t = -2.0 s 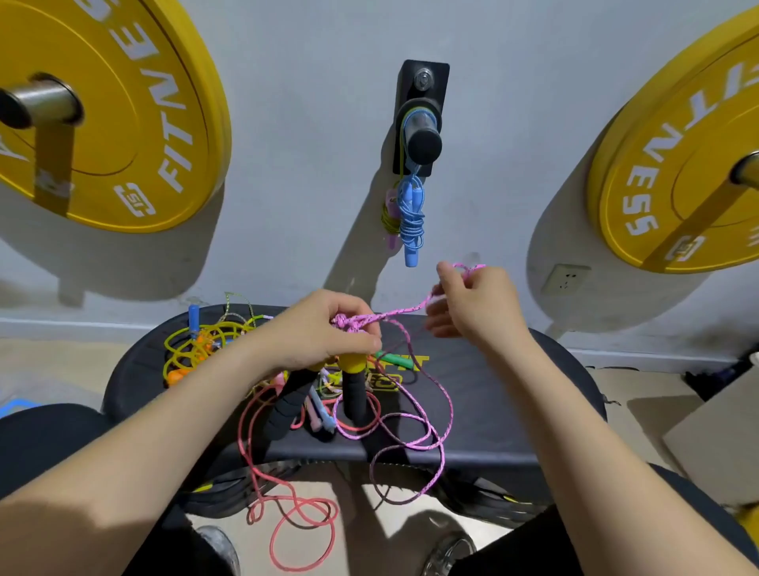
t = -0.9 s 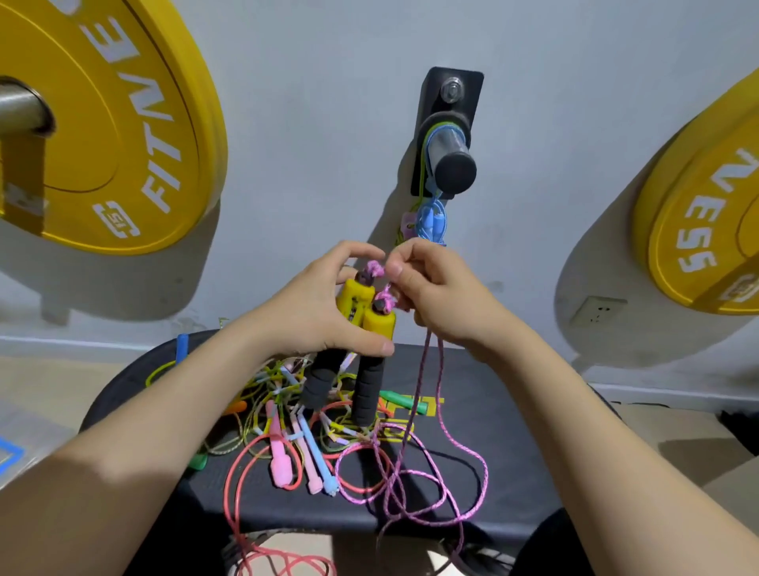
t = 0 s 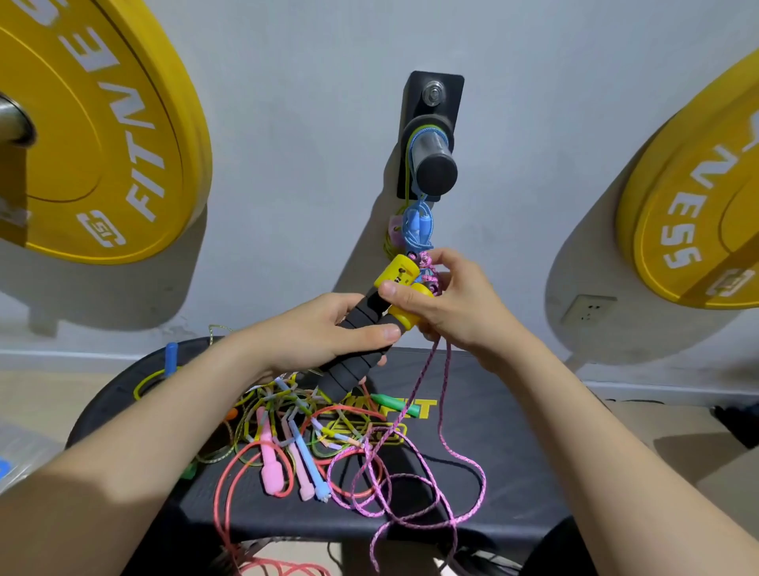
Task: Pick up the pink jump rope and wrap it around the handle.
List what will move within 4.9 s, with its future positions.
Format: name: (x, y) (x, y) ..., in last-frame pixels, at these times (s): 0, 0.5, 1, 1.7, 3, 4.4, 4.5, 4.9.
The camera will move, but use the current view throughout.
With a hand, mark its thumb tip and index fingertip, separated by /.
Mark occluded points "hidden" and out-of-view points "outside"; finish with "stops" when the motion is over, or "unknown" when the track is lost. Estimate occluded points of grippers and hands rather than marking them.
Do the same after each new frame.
pink jump rope with yellow-black handles: (382, 314) (384, 310) (339, 244) (355, 356) (353, 341) (369, 337) (376, 347) (389, 363)
left hand: (397, 334)/(389, 334) (382, 353)/(378, 335) (347, 272)/(346, 273) (380, 375)/(364, 362) (335, 361)/(331, 344) (365, 359)/(361, 346) (365, 374)/(364, 359) (356, 400)/(375, 368)
right hand: (381, 284)/(404, 274) (396, 263)/(397, 276) (419, 308)/(416, 343) (365, 344)/(364, 348) (397, 290)/(426, 328) (380, 307)/(403, 304) (378, 309)/(413, 302) (399, 306)/(405, 318)

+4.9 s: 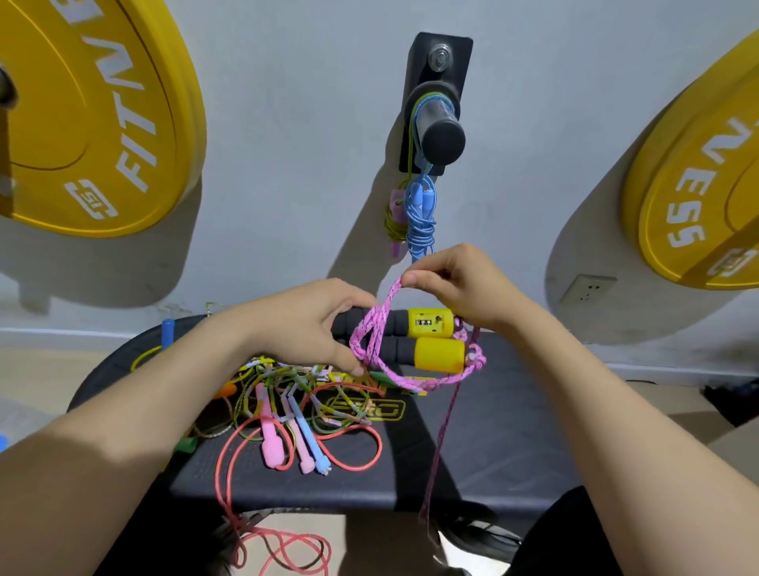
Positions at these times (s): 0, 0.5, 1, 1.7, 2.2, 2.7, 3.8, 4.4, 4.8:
pink jump rope with yellow-black handles: (391, 337) (352, 299) (380, 259) (385, 266) (374, 327) (392, 300) (375, 279) (381, 273) (378, 271)
left hand: (358, 374)/(378, 342) (341, 318)/(353, 285) (379, 293)/(372, 252) (370, 304)/(377, 264) (333, 323)/(362, 302) (367, 322)/(382, 280) (389, 256)/(367, 296) (394, 271)/(389, 280) (398, 244)/(379, 279)
right hand: (402, 281)/(408, 293) (363, 310)/(387, 330) (404, 298)/(412, 308) (424, 280)/(432, 294) (386, 313)/(413, 315) (403, 267)/(422, 300) (435, 245)/(420, 252) (420, 238)/(425, 270) (422, 242)/(417, 263)

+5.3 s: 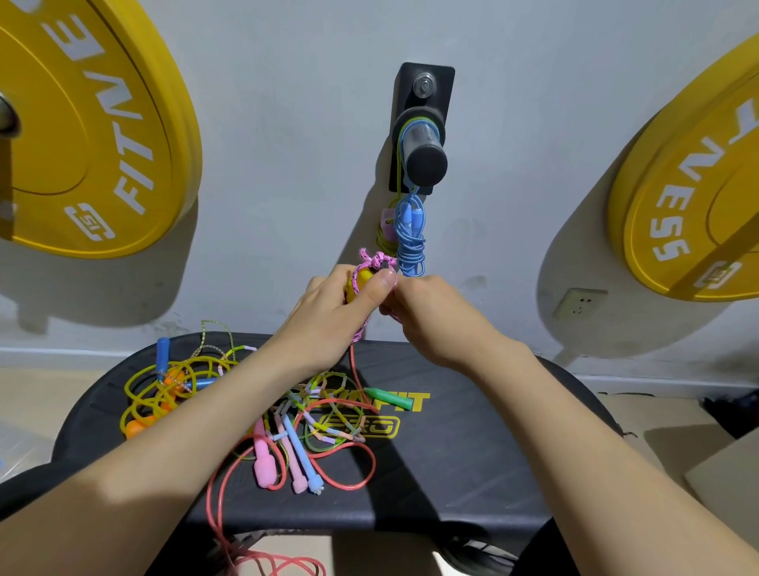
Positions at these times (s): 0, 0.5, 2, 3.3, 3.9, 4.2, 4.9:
pink jump rope with yellow-black handles: (365, 285) (367, 294) (352, 299) (402, 247) stops
green jump rope: (387, 398) (387, 398) (387, 398) (387, 398) (387, 398) (387, 398) (361, 411)
pastel beaded jump rope: (305, 418) (305, 418) (305, 418) (305, 418) (305, 418) (305, 418) (306, 384)
left hand: (386, 267)/(375, 297) (387, 308)/(366, 278) (363, 310)/(357, 279) (391, 149)/(395, 145) (361, 228)/(365, 228) (295, 429)/(289, 407) (323, 421)/(318, 395)
right hand: (404, 304)/(391, 309) (399, 304)/(388, 310) (419, 290)/(406, 279) (449, 167)/(444, 154) (448, 230)/(436, 237) (398, 378)/(403, 391) (377, 404)/(383, 405)

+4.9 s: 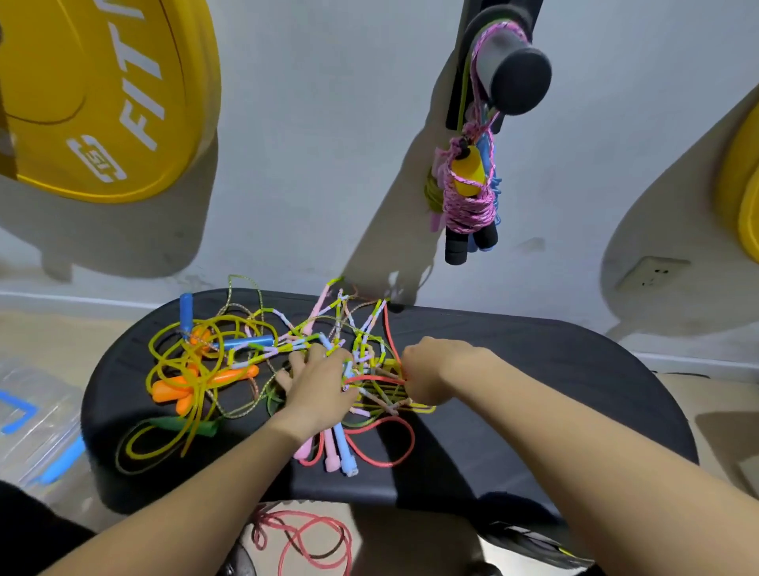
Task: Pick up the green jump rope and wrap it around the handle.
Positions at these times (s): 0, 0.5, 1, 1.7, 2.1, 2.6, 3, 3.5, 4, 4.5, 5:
green jump rope: (397, 382) (409, 387) (426, 384) (461, 413) (467, 405) (516, 380) (501, 375) (408, 280) (438, 326) (485, 368) (459, 356)
red jump rope with pink handles: (320, 457) (341, 461) (344, 441) (338, 490) (343, 531) (311, 529) outside stops
pastel beaded jump rope: (338, 350) (356, 383) (361, 381) (370, 398) (375, 398) (358, 395) (367, 395) (383, 415) (389, 421) (362, 390) (382, 431)
left hand: (356, 390)/(350, 362) (331, 442)/(351, 457) (357, 394)/(325, 398) (329, 415)/(327, 419) (320, 430)/(320, 430) (284, 406)/(272, 390) (364, 448)/(374, 453) (402, 277)/(399, 277) (430, 368)/(398, 387) (293, 371)/(318, 348) (443, 382)/(433, 369)
right hand: (419, 379)/(426, 381) (441, 422)/(406, 387) (423, 387)/(453, 398) (472, 428)/(453, 403) (484, 357)/(467, 373) (615, 289)/(590, 282) (636, 265)/(603, 261) (410, 353)/(396, 326) (452, 291)/(449, 326) (515, 287)/(500, 293) (469, 287)/(462, 300)

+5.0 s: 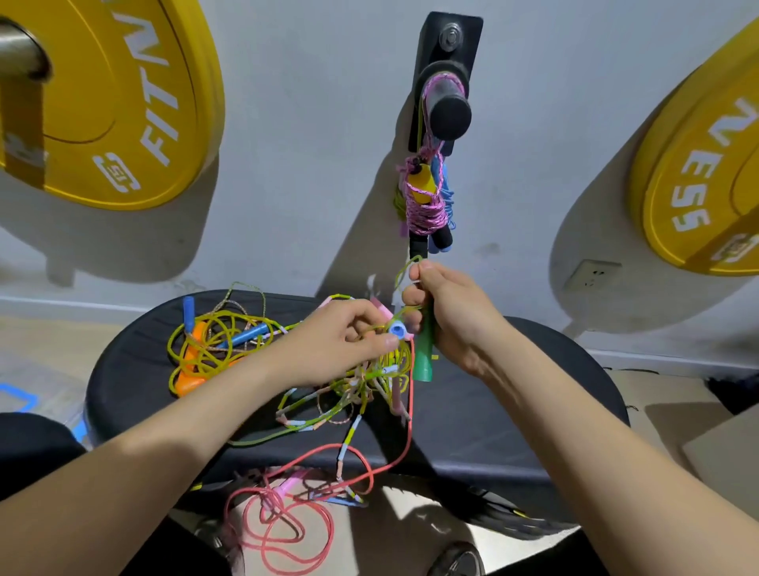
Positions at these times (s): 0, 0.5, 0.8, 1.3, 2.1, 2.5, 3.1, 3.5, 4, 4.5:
green jump rope: (417, 333) (393, 340) (376, 325) (367, 328) (345, 298) (350, 273) (352, 263) (372, 266) (395, 284) (421, 341)
pastel beaded jump rope: (350, 380) (352, 376) (348, 372) (348, 378) (337, 379) (337, 379) (336, 373) (337, 373) (351, 375) (338, 369)
left hand: (398, 342)/(392, 334) (358, 314)/(368, 323) (370, 287)/(385, 311) (357, 320)/(349, 312) (335, 266)/(361, 244) (335, 238)/(344, 220) (342, 310)/(341, 298) (361, 288)/(341, 293) (361, 340)/(351, 338) (327, 270)/(341, 270)
right hand: (420, 271)/(412, 279) (382, 322)/(375, 332) (382, 309)/(383, 317) (403, 332)/(409, 327) (344, 325)/(351, 316) (352, 285)/(343, 304) (394, 225)/(372, 240) (418, 199)/(391, 236) (441, 199)/(412, 239) (417, 276)/(405, 308)

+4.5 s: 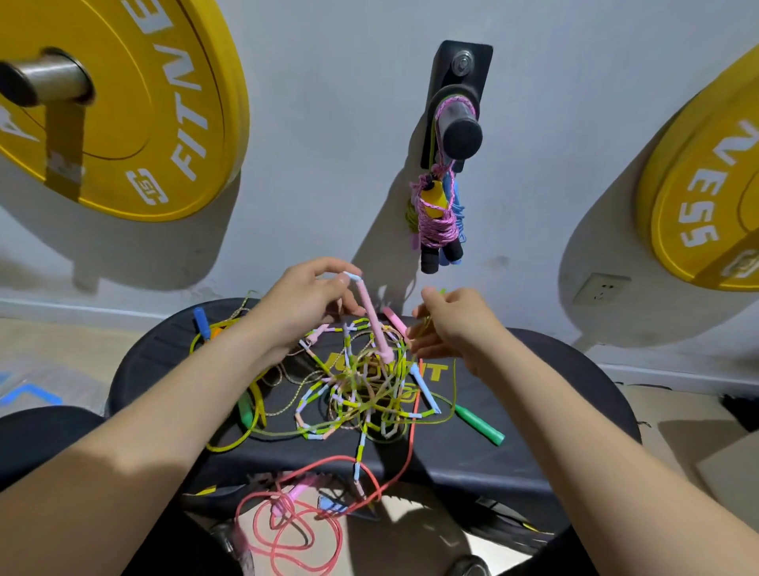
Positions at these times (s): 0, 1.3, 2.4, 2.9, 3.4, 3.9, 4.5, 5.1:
green jump rope: (433, 350) (418, 292) (440, 245) (379, 199) (380, 263) (382, 261) (387, 268) (433, 345)
left hand: (344, 280)/(356, 280) (363, 281)/(378, 296) (411, 323)/(406, 334) (320, 187)/(343, 202) (289, 239)/(280, 253) (325, 197)/(325, 212) (358, 206)/(333, 214) (328, 369)/(322, 338)
right hand: (429, 287)/(417, 318) (468, 236)/(465, 292) (521, 160)/(497, 201) (421, 289)/(427, 291) (485, 258)/(480, 271) (459, 266)/(447, 284) (387, 351)/(404, 322) (446, 263)/(426, 266)

